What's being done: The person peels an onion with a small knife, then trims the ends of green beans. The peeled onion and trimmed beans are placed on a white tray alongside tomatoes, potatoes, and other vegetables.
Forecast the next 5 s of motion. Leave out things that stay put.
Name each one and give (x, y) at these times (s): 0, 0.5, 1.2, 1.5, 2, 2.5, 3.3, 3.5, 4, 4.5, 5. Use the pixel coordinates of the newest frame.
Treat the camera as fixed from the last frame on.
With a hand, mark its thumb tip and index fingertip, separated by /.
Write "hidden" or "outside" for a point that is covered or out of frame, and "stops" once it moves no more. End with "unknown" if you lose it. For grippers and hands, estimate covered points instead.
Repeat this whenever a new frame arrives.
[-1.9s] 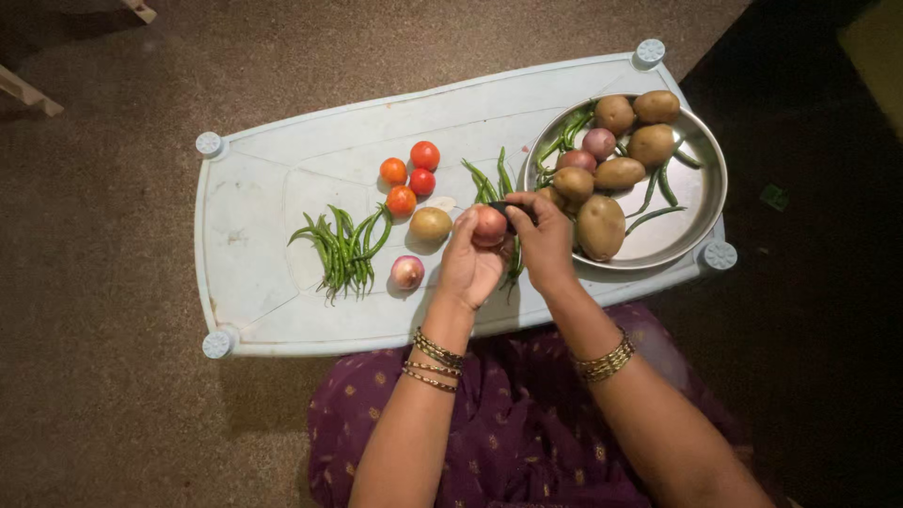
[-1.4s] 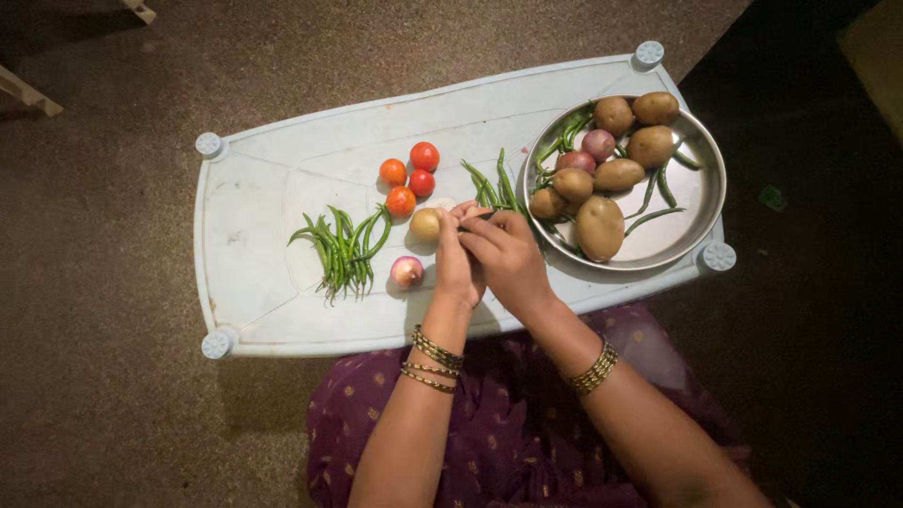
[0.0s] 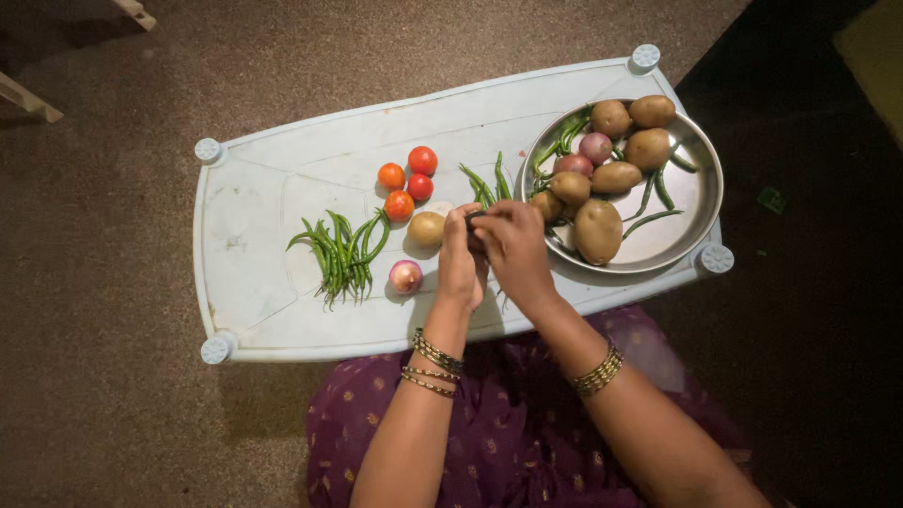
small black scraping tool: (477, 216) (488, 216) (484, 220) (491, 212) (469, 229) (494, 207) (474, 222) (472, 225) (489, 211) (469, 229) (488, 212)
left hand: (453, 213)/(476, 207) (475, 218)/(479, 212) (445, 213)/(476, 211) (466, 221)/(473, 221) (440, 214)/(477, 211) (463, 215)/(467, 216) (450, 216)/(472, 209) (447, 214)/(470, 210) (469, 222)/(472, 214) (443, 219)/(467, 212) (467, 220)/(469, 214)
right hand: (481, 232)/(480, 223) (502, 215)/(495, 210) (495, 215)/(489, 210) (505, 212)/(495, 209) (473, 243)/(468, 227) (503, 211)/(495, 203) (477, 242)/(472, 226) (476, 244)/(470, 226) (503, 212)/(496, 207) (471, 248)/(467, 233) (503, 214)/(498, 209)

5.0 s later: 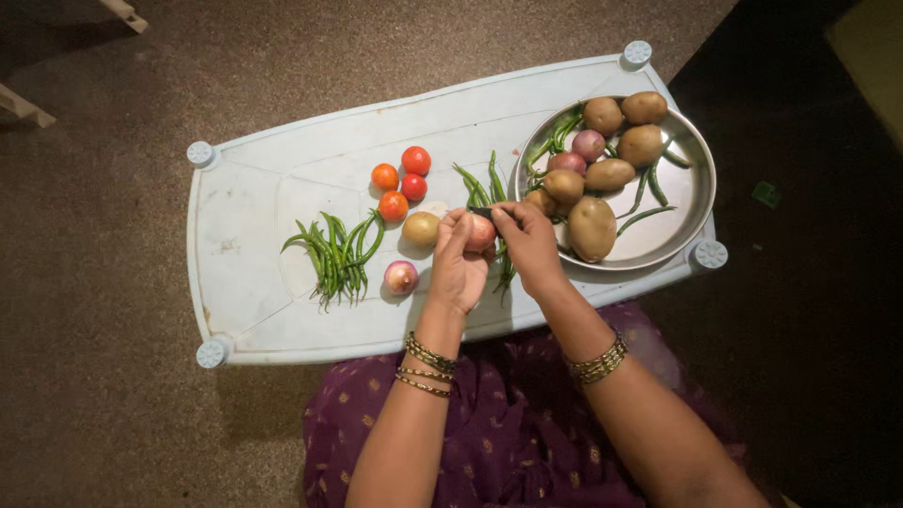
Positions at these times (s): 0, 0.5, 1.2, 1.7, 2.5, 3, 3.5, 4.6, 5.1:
small black scraping tool: (481, 212) (461, 231) (484, 212) (464, 227) (481, 215) (462, 229) (475, 223) (458, 231) (485, 212)
left hand: (460, 220)/(462, 213) (433, 217)/(464, 211) (454, 220)/(459, 211) (439, 214)/(465, 206) (461, 221)/(467, 218) (439, 216)/(463, 208) (450, 216)/(468, 210) (427, 215)/(466, 207) (446, 214)/(463, 212)
right hand: (496, 213)/(491, 208) (461, 251)/(454, 235) (497, 213)/(490, 210) (464, 250)/(456, 232) (496, 214)/(487, 209) (467, 244)/(460, 223) (480, 227)/(475, 212) (459, 250)/(450, 232) (496, 210)/(484, 210)

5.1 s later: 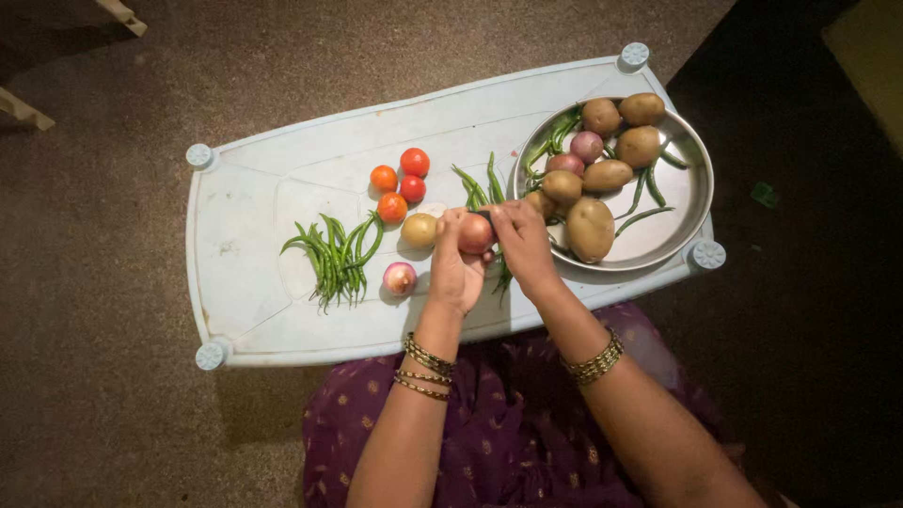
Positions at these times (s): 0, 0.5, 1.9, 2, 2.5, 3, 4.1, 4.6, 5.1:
reddish-brown onion: (474, 233) (458, 228) (466, 237) (469, 238) (464, 262) (459, 283) (423, 257) stops
pink-purple onion: (399, 278) (399, 278) (399, 278) (399, 278) (399, 278) (399, 278) (376, 271) (382, 266) (382, 266)
small black scraping tool: (484, 213) (470, 221) (465, 222) (468, 222) hidden hidden hidden hidden (510, 259)
left hand: (446, 215)/(462, 213) (434, 215)/(445, 213) (432, 217)/(469, 209) (433, 220)/(469, 213) (485, 245)/(476, 214) (368, 275)/(358, 258) (395, 292)/(388, 280) (411, 289)/(407, 277) (488, 254)/(500, 254)
right hand: (495, 211)/(483, 212) (477, 234)/(477, 213) (474, 236)/(467, 225) (481, 226)/(475, 218) (484, 236)/(469, 230) (456, 306)/(456, 271) (467, 251)/(479, 236) (494, 236)/(492, 231) (495, 254)/(500, 249)

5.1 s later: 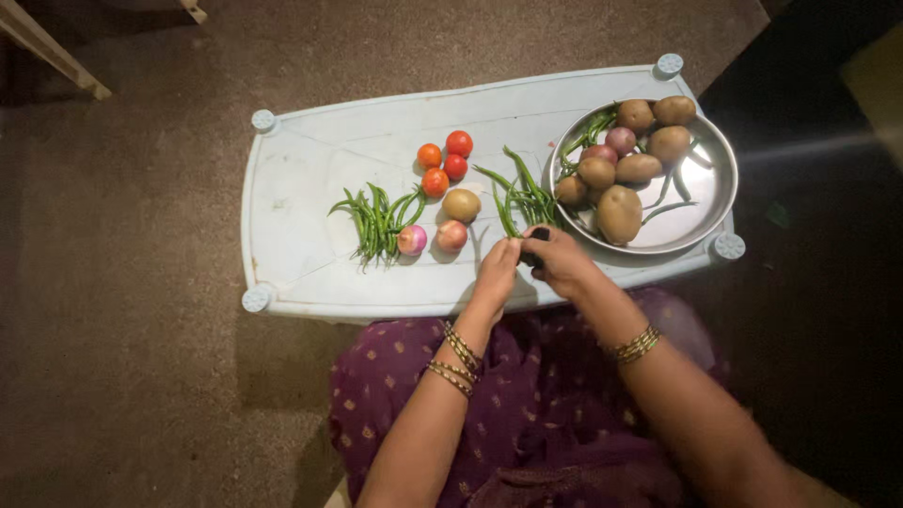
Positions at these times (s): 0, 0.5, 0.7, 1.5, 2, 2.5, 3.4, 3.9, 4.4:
small black scraping tool: (535, 248) (522, 237) (539, 217) (542, 215) (573, 195) (520, 223) (570, 198) (525, 216) (571, 184)
small bunch of long green pods: (505, 217) (485, 208) (482, 208) (528, 212) (550, 230) (508, 204) (549, 219) (519, 207) (549, 224)
left hand: (515, 242)/(524, 245) (489, 217)/(501, 218) (490, 219)/(502, 222) (527, 236)/(528, 250) (546, 259)/(547, 270) (501, 228)/(506, 234) (540, 246)/(538, 255) (514, 239)/(510, 245) (543, 250)/(534, 259)
right hand: (522, 242)/(527, 239) (514, 229)/(512, 227) (535, 207)/(530, 200) (524, 207)/(519, 204) (556, 188)/(551, 183) (501, 222)/(495, 230) (583, 175)/(567, 180) (510, 210)/(504, 217) (561, 174)/(551, 181)

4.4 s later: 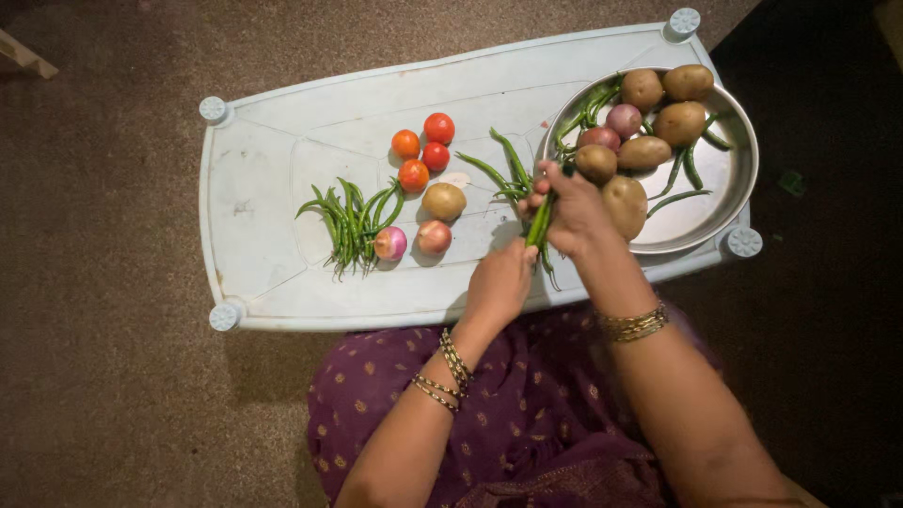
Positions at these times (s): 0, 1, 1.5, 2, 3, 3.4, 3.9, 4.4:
small black scraping tool: (564, 171) (514, 210) (548, 174) (520, 205) (523, 206) (565, 166) (477, 219) (507, 212)
small bunch of long green pods: (539, 219) (511, 203) (533, 216) (499, 193) (520, 206) (539, 215) (497, 195) (507, 199)
left hand: (533, 250)/(523, 258) (511, 234)/(508, 251) (529, 248)/(520, 260) (496, 227)/(504, 236) (516, 237)/(509, 247) (526, 248)/(518, 259) (491, 232)/(488, 239) (505, 234)/(500, 248)
right hand: (553, 160)/(541, 168) (506, 193)/(499, 201) (545, 164)/(534, 171) (537, 166)/(511, 186) (517, 182)/(510, 191) (565, 154)/(553, 162) (486, 211)/(474, 218) (503, 198)/(493, 200)

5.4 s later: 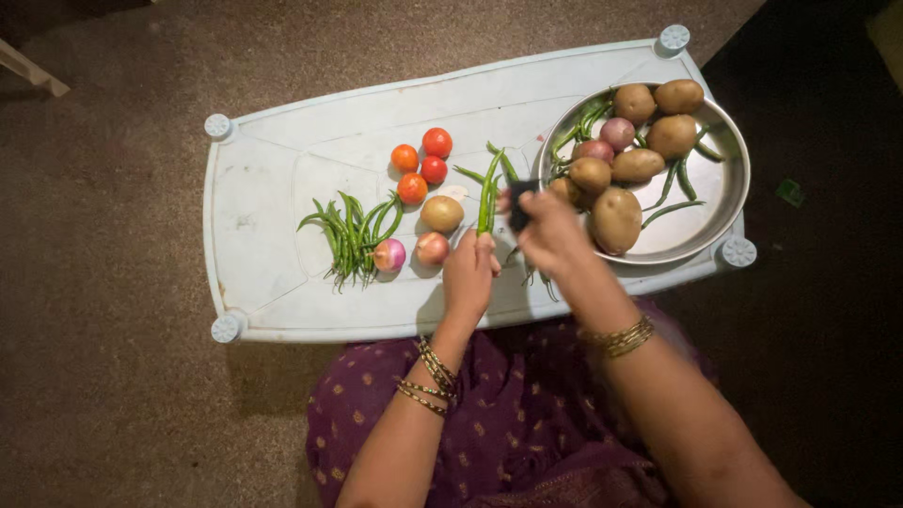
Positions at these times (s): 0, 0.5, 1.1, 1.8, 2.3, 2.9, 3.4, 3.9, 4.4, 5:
small black scraping tool: (521, 203) (507, 209) (577, 171) (498, 213) (537, 190) (477, 221) (505, 217) (546, 185) (544, 193) (501, 212)
small bunch of long green pods: (487, 200) (494, 207) (537, 222) (493, 206) (524, 225) (487, 207) (505, 211) (530, 226) (482, 204) (500, 218)
left hand: (486, 233)/(490, 247) (496, 241)/(495, 248) (525, 260)/(517, 266) (492, 242)/(493, 249) (521, 254)/(513, 262) (486, 241)/(491, 258) (501, 244)/(498, 251) (520, 257)/(513, 268) (480, 237)/(486, 250) (496, 245)/(498, 236)
right hand: (524, 190)/(515, 186) (495, 212)/(482, 209) (572, 164)/(556, 165) (492, 213)/(480, 214) (534, 184)/(522, 184) (493, 207)/(472, 231) (495, 211)/(488, 209) (537, 182)/(529, 179) (543, 182)/(539, 178) (495, 214)/(487, 209)

